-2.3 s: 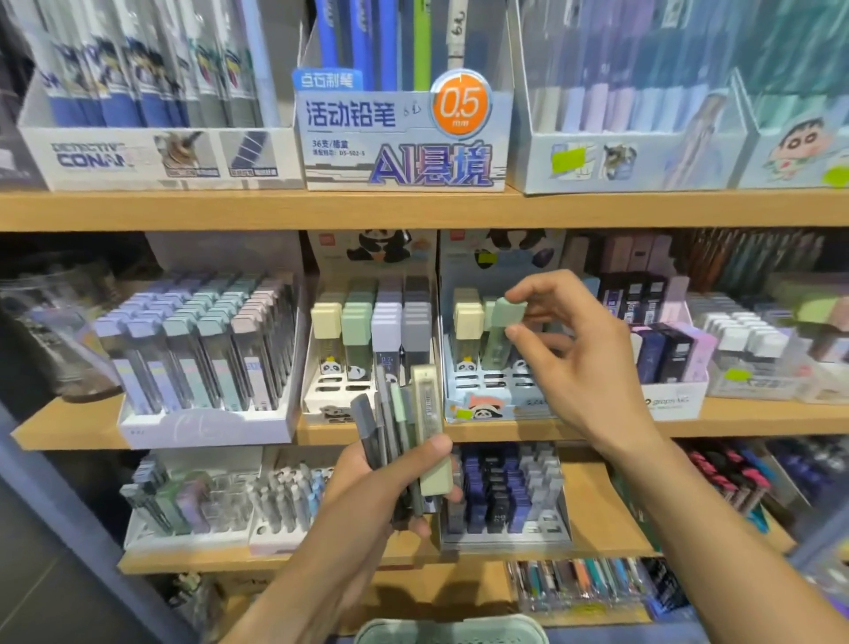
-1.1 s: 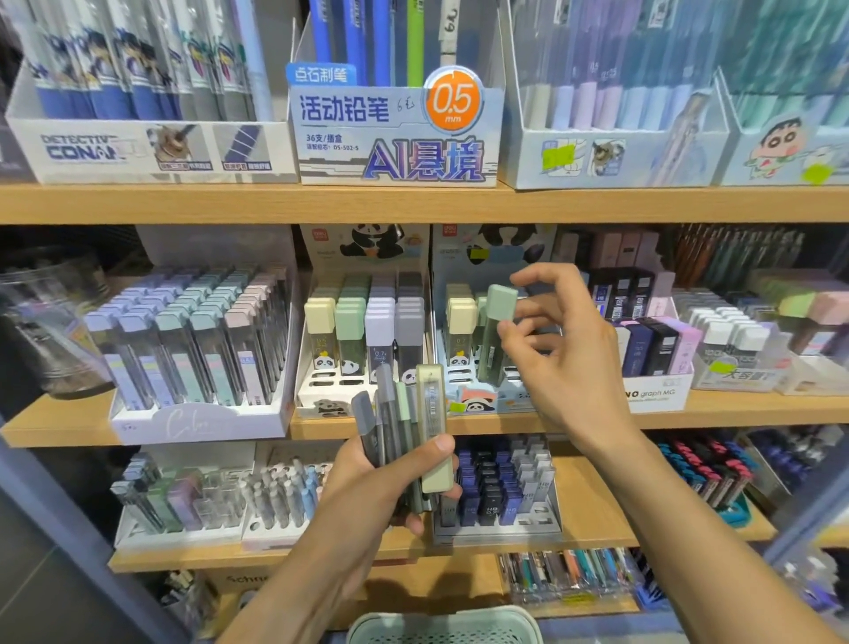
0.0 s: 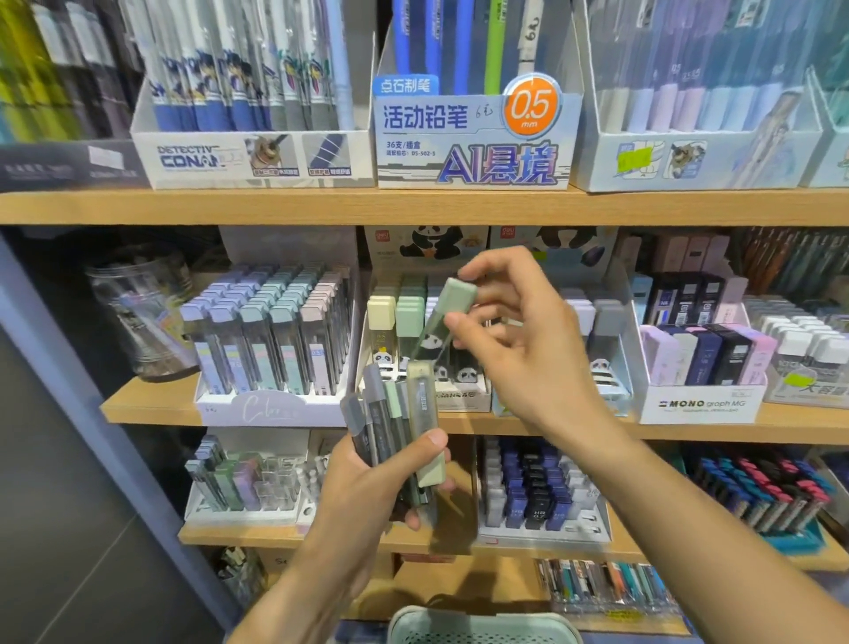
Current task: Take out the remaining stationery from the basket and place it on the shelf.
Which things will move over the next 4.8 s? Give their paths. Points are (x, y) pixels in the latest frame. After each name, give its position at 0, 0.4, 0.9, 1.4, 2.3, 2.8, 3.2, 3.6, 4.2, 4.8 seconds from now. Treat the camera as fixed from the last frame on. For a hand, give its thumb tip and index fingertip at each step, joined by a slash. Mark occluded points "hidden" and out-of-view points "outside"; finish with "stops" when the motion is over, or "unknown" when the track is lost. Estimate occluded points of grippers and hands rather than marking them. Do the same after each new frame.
green-capped panda lead case: (443, 323) (409, 336) (406, 340) stops
yellow-capped panda lead case: (426, 421) (400, 422) (396, 421) (412, 421) (481, 393) (363, 333) (369, 335) (376, 344) stops
gray panda lead case: hidden hidden hidden hidden hidden hidden (365, 450) (370, 440) (456, 421) (464, 439)
green-capped panda lead case: (399, 425) (374, 425) (368, 429) (379, 432) (405, 441) (368, 445) (340, 431) (339, 436) (396, 438) (404, 437)
gray lead case with white lettering: (359, 436) (329, 436) (318, 437) (327, 436) (357, 437) (325, 443) (313, 438) (307, 438) (358, 434) (365, 433)
left hand: (444, 433)/(429, 433) (419, 429)/(399, 418) (416, 432)/(393, 414) (428, 435)/(406, 420) (456, 434)/(435, 433) (412, 446)/(394, 453) (388, 444)/(385, 452) (384, 438)/(389, 451) (440, 439)/(438, 421) (447, 439)/(451, 433)
right hand: (454, 313)/(463, 283) (412, 325)/(408, 296) (411, 335)/(406, 305) (442, 404)/(414, 380) (475, 400)/(487, 328) (366, 325)/(361, 294) (371, 330)/(365, 296) (382, 335)/(387, 309) (463, 396)/(466, 359) (465, 472)/(476, 430)

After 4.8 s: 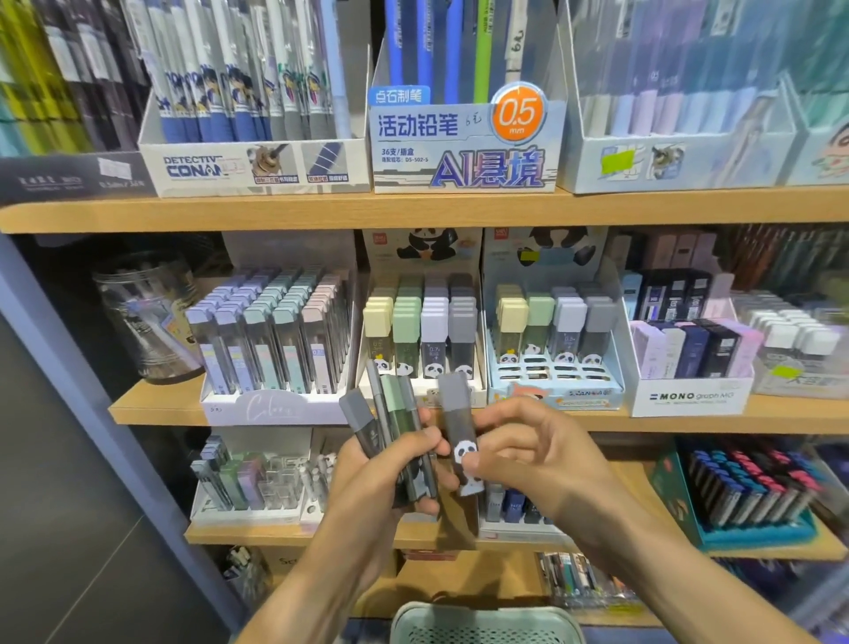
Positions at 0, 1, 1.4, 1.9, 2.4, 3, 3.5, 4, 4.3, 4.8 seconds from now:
gray panda lead case: (460, 433) (608, 318) (608, 333) (608, 332) (604, 336) (604, 338) (604, 338) (604, 338) (604, 338) hidden
gray panda lead case: hidden hidden hidden hidden (486, 451) (492, 456) (544, 377) (619, 344) (614, 351) (603, 348)
green-capped panda lead case: (403, 432) (429, 438) (447, 440) (451, 441) (464, 445) (465, 448) (459, 446) (470, 452) (477, 450) (486, 441)
gray lead case with white lettering: (365, 428) (392, 420) (405, 423) (405, 425) (418, 428) (413, 438) (405, 437) (422, 428) (421, 427) (421, 441)
left hand: (444, 433)/(448, 427) (465, 446)/(459, 437) (480, 443)/(483, 432) (484, 444)/(484, 426) (491, 444)/(504, 424) (490, 446)/(487, 434) (484, 444)/(481, 437) (495, 451)/(487, 446) (491, 448)/(492, 456) (490, 441)/(496, 414)
right hand: (462, 464)/(472, 424) (602, 328)/(639, 276) (617, 335)/(619, 300) (614, 332)/(620, 290) (614, 340)/(621, 303) (493, 421)/(499, 390) (562, 360)/(569, 321) (636, 332)/(641, 305) (625, 338)/(620, 311) (616, 351)/(615, 309)

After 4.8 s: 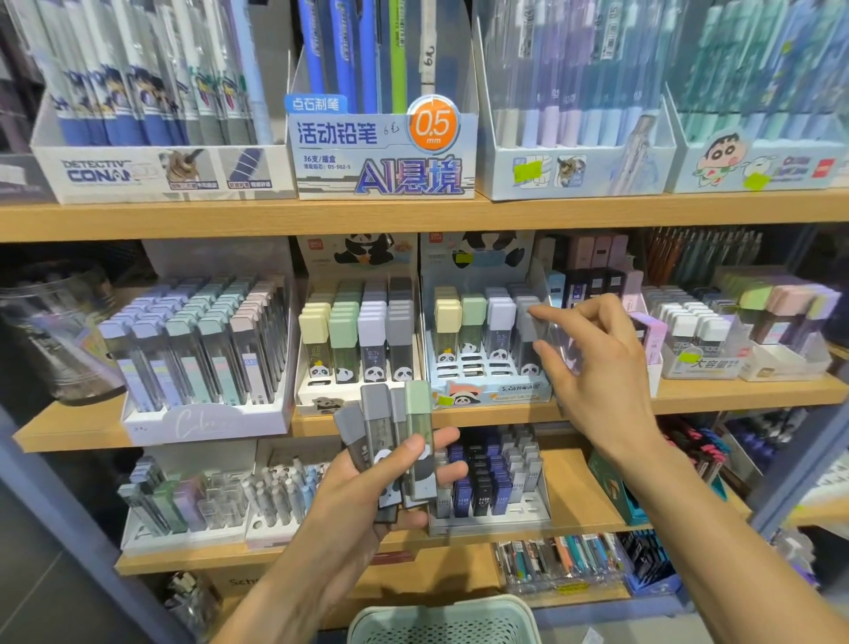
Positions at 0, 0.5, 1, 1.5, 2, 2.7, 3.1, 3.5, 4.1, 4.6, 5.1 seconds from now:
green-capped panda lead case: (421, 440) (425, 437) (417, 435) (377, 420) (477, 338) (470, 330) stops
gray lead case with white lettering: (358, 445) (353, 447) (319, 450) (245, 462) (317, 433) (352, 431) (353, 433) (362, 441) (364, 442) (387, 450) (395, 448)
left hand: (425, 439)/(433, 413) (427, 439)/(428, 423) (392, 434)/(401, 422) (321, 431)/(325, 414) (384, 414)/(394, 401) (418, 418)/(430, 407) (418, 417)/(429, 410) (430, 436)/(438, 431) (427, 437)/(431, 449) (440, 452)/(444, 461) (448, 453)/(442, 426)
right hand: (543, 346)/(539, 307) (428, 415)/(432, 371) (419, 413)/(423, 377) (377, 400)/(379, 360) (488, 320)/(495, 293) (488, 323)/(478, 297) (451, 356)/(458, 328) (421, 408)/(438, 402) (438, 395)/(440, 371) (428, 416)/(425, 401) (426, 412)/(414, 415)

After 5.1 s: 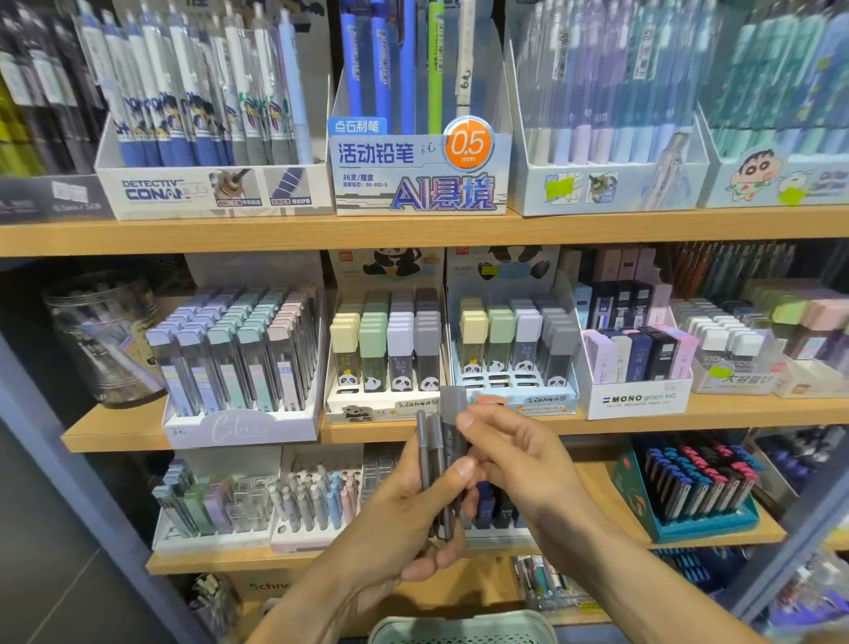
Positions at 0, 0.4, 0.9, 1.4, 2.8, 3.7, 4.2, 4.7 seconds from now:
gray lead case with white lettering: (424, 458) (427, 457) hidden hidden (565, 342) (553, 349) (549, 351) (544, 353)
left hand: (478, 464)/(470, 437) (481, 476)/(479, 475) (477, 487)/(477, 464) (455, 454)/(466, 448) (460, 423)/(468, 416) (460, 430)/(469, 429) stops
right hand: (456, 422)/(443, 425) (456, 432)/(453, 414) (431, 450)/(438, 409) (441, 434)/(428, 412) (583, 346)/(606, 330) (569, 340)/(567, 318) (564, 338)/(558, 318) (558, 339)/(552, 319)

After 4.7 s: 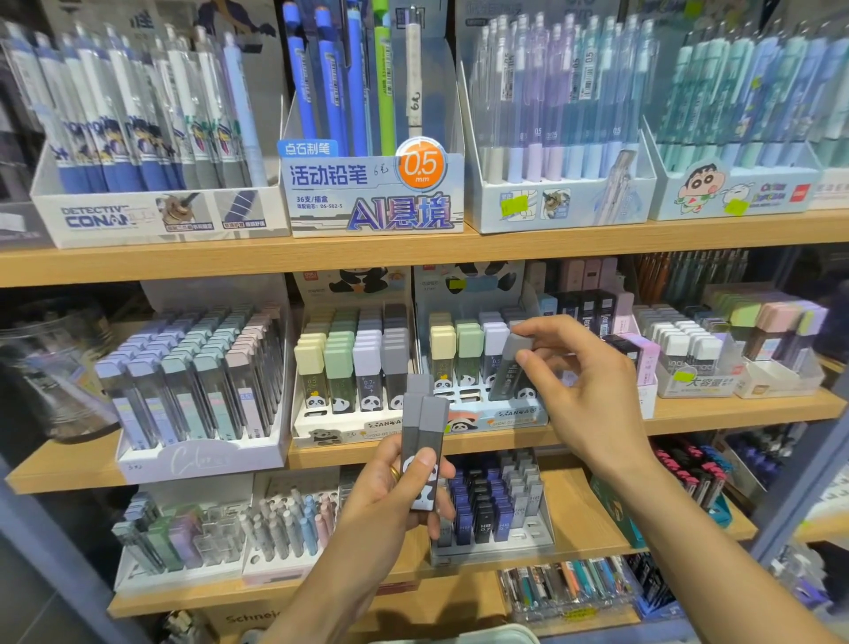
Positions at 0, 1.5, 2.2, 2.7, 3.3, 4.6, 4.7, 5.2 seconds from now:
gray panda lead case: (428, 453) (427, 460) (493, 371) (476, 378) (472, 371) stops
gray panda lead case: hidden (394, 454) (408, 447) (418, 444) (424, 442) (446, 374) stops
left hand: (432, 452)/(441, 446) (429, 456)/(441, 453) (417, 452)/(422, 450) (428, 451)/(430, 451) (433, 451)/(433, 450) (406, 443)/(421, 442) (406, 443)/(421, 442) (411, 446)/(426, 448)
right hand: (523, 353)/(516, 333) (434, 442)/(446, 410) (510, 362)/(526, 340) (489, 368)/(487, 348) (499, 372)/(500, 345) (456, 372)/(452, 345) (456, 371)/(450, 343) (466, 379)/(461, 343)

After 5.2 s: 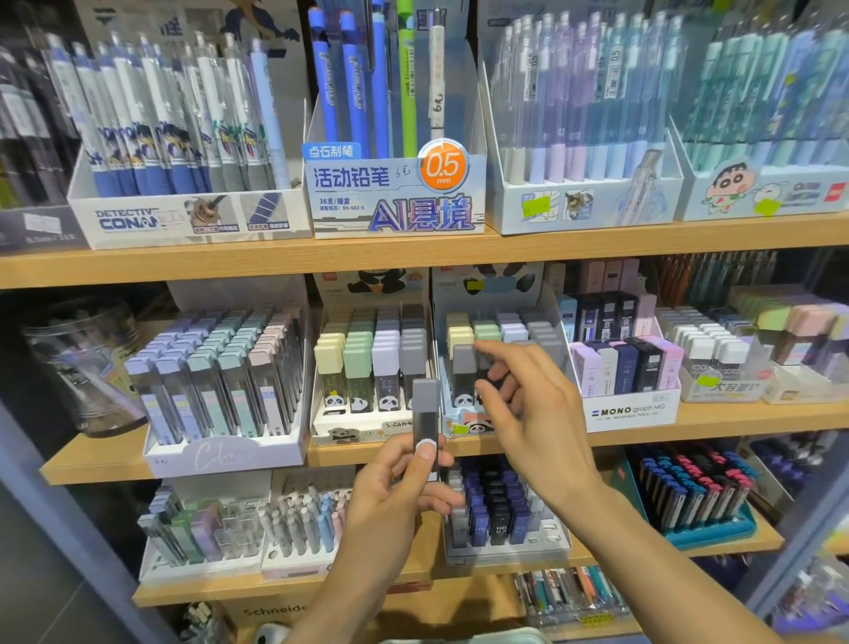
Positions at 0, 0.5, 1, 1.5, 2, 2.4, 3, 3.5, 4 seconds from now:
gray panda lead case: (424, 430) (465, 439) (563, 312) (523, 335) (523, 335) (525, 334) (517, 338) stops
left hand: (429, 447)/(443, 449) (468, 456)/(476, 457) (474, 443)/(481, 426) (477, 386)/(482, 360) (493, 395)/(494, 351) (491, 398)/(495, 350) (489, 405)/(493, 351) (464, 454)/(480, 400) (431, 471)/(455, 419)
right hand: (484, 381)/(480, 344) (473, 436)/(485, 402) (576, 319)/(612, 282) (533, 327)/(526, 306) (535, 327)/(529, 311) (536, 328)/(530, 314) (538, 336)/(524, 332) (575, 378)/(580, 361) (553, 423)/(556, 405)

